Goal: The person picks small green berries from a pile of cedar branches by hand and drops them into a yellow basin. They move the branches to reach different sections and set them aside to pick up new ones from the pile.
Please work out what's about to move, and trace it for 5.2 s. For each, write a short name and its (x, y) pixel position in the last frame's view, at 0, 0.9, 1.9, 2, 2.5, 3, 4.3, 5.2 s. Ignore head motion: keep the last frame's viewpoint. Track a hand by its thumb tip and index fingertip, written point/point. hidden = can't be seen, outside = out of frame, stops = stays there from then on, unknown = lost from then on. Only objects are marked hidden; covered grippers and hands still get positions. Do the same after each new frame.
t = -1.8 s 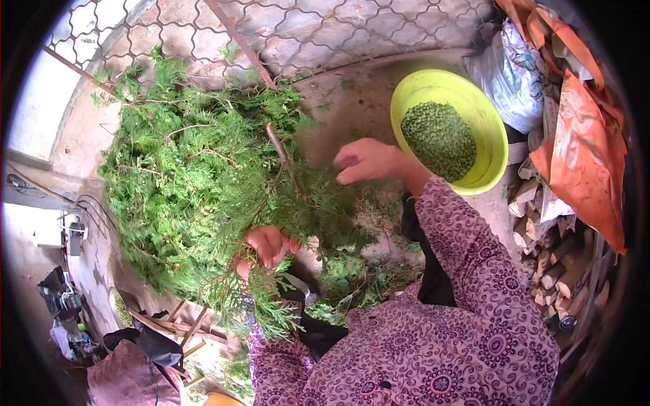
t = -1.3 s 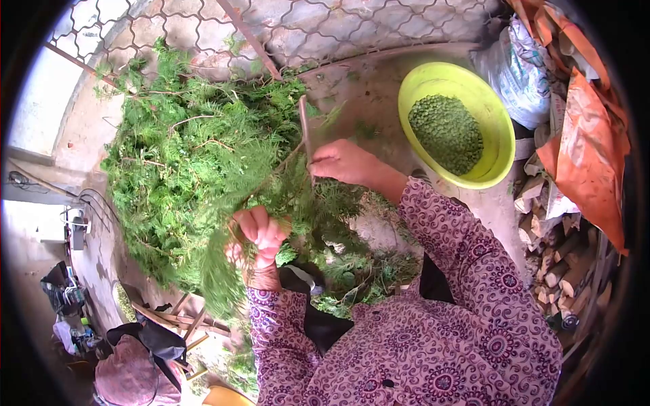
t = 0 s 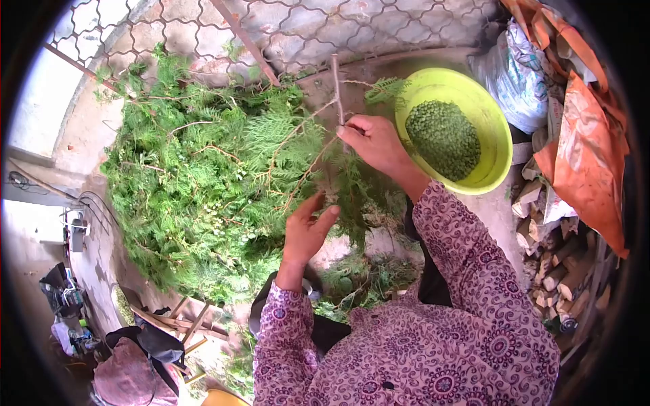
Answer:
leafy cedar branch: (337, 159) (304, 180) (253, 192) (247, 195) (239, 182) (257, 179) (282, 177) (273, 167)
left hand: (336, 210)/(320, 193) (317, 204)/(321, 197) (268, 203)/(276, 194) (261, 204)/(268, 195) (249, 208)/(253, 197) (260, 213)/(268, 201) (276, 215)/(272, 200) (311, 213)/(292, 198)
right hand: (341, 130)/(347, 135) (309, 165)/(310, 152) (301, 242)/(311, 236) (296, 266)/(307, 258) (424, 92)/(435, 70) (326, 187)/(321, 174) (330, 186)/(328, 157) (295, 197)/(289, 193)

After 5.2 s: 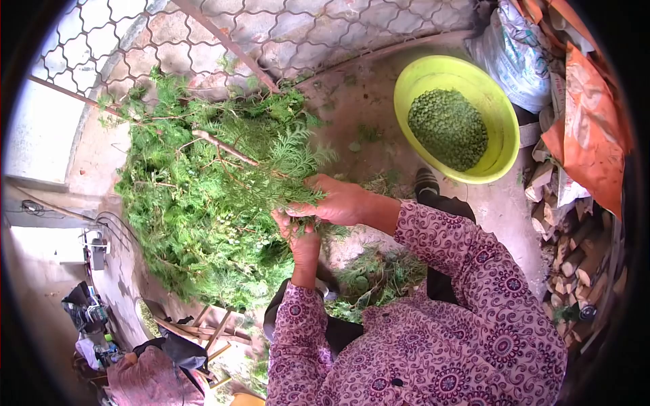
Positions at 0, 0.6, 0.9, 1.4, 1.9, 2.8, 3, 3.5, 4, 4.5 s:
leafy cedar branch: (272, 178) (286, 179) (300, 176) (293, 193) (307, 170) (296, 201) (289, 200) (280, 196) (276, 202) (275, 208)
left hand: (317, 217)/(297, 205) (294, 204)/(279, 194) (288, 205)/(277, 193) (253, 208)/(254, 193) (244, 223)/(230, 203) (327, 216)/(312, 206) (322, 209)/(317, 211) (303, 207)/(304, 213) (304, 211)/(305, 204) (299, 211)/(305, 220)
right hand: (290, 207)/(287, 203) (330, 170)/(333, 151) (328, 176)/(323, 159) (319, 179)/(303, 176) (309, 166)/(323, 167) (297, 207)/(309, 205) (296, 210)/(303, 205) (319, 206)/(317, 200) (314, 212)/(315, 200) (317, 216)/(316, 210)

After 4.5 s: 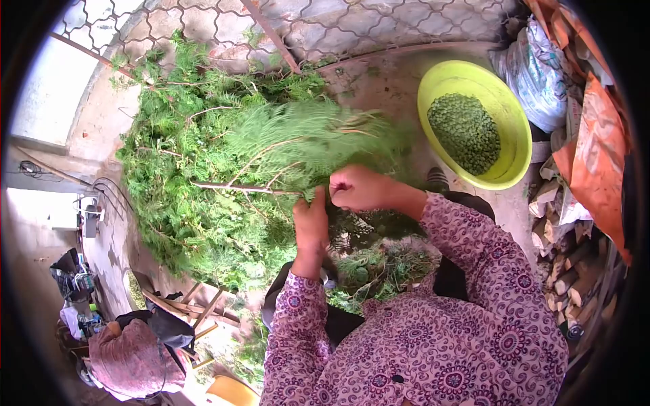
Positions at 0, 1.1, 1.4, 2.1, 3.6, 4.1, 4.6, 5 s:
leafy cedar branch: (292, 185) (290, 184) (290, 184) (295, 184) (267, 181) (270, 184) (274, 184) (276, 183)
left hand: (318, 190)/(322, 201) (297, 187)/(313, 182) (298, 188)/(311, 185) (307, 187)/(317, 183) (271, 186)/(282, 178) (277, 187)/(290, 177) (284, 183)/(296, 174) (285, 182)/(296, 173)
right hand: (340, 196)/(339, 190) (345, 195)/(347, 191) (346, 185)/(344, 181) (342, 190)/(339, 174) (353, 162)/(361, 147) (336, 172)/(344, 163) (348, 148)/(350, 152) (351, 144)/(352, 146)

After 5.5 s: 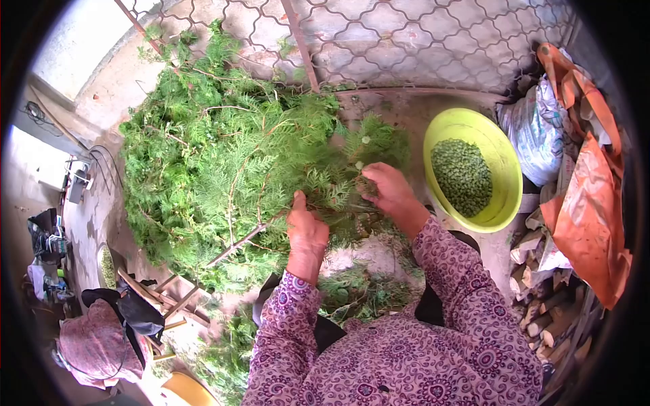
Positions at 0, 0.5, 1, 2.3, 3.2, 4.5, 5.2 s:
leafy cedar branch: (289, 191) (285, 191) (271, 190) (264, 198) (265, 187) (304, 185) (302, 184)
left hand: (296, 190)/(306, 185) (291, 196)/(302, 187) (274, 201)/(289, 192) (270, 195)/(282, 184) (276, 188)/(285, 183) (312, 201)/(317, 200) (310, 199)/(312, 198)
right hand: (365, 169)/(365, 169) (367, 170)/(369, 175) (355, 178)/(354, 174) (371, 192)/(367, 182) (346, 212)/(346, 206) (330, 232)/(333, 239) (326, 242)/(330, 235)

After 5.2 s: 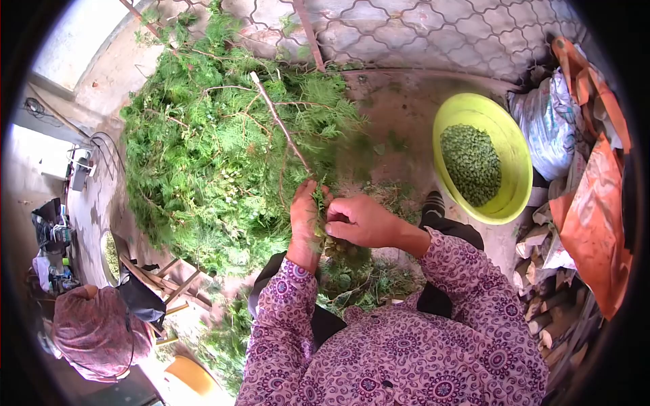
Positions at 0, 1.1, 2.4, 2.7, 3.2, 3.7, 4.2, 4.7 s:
leafy cedar branch: (305, 167) (294, 166) (293, 163) (286, 165) (292, 167) (285, 169) stops
left hand: (312, 183)/(315, 182) (304, 181)/(308, 179) (305, 179)/(309, 177) (299, 181)/(304, 177) (301, 183)/(306, 180) (288, 182)/(293, 182) (295, 178)/(302, 182) (298, 181)/(309, 186)
right hand: (329, 231)/(333, 223) (338, 247)/(345, 227) (330, 240)/(342, 229) (341, 232)/(342, 225) (343, 241)/(337, 234) (480, 130)/(482, 116) (336, 233)/(340, 224) (322, 251)/(334, 230)

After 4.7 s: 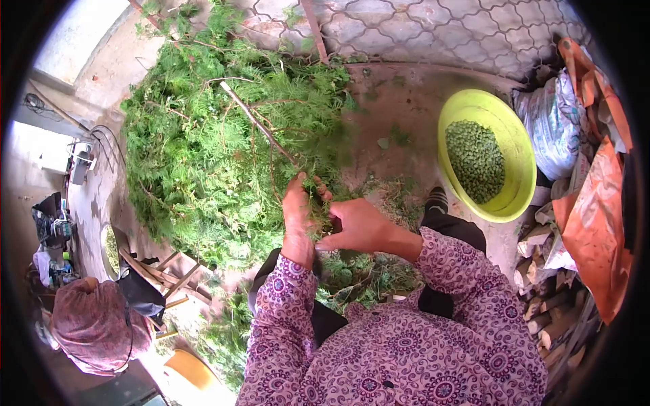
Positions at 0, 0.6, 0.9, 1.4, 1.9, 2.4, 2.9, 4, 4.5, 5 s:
leafy cedar branch: (292, 164) (297, 163) (316, 166) (328, 167) (320, 157) (321, 156) (311, 157) (312, 153) (299, 155) (305, 159)
left hand: (301, 174)/(312, 180) (304, 170)/(315, 172) (321, 182)/(351, 188) (330, 184)/(340, 177) (310, 180)/(324, 189) (313, 175)/(325, 188) (306, 176)/(315, 182) (292, 191)/(312, 193) (292, 180)/(302, 177) (301, 175)/(310, 184)
right hand: (325, 247)/(338, 225) (349, 230)/(345, 219) (350, 219)/(339, 214) (347, 237)/(341, 233) (377, 190)/(369, 191) (341, 231)/(342, 216) (347, 254)/(349, 256) (350, 224)/(344, 227) (353, 241)/(344, 242) (335, 219)/(338, 223)

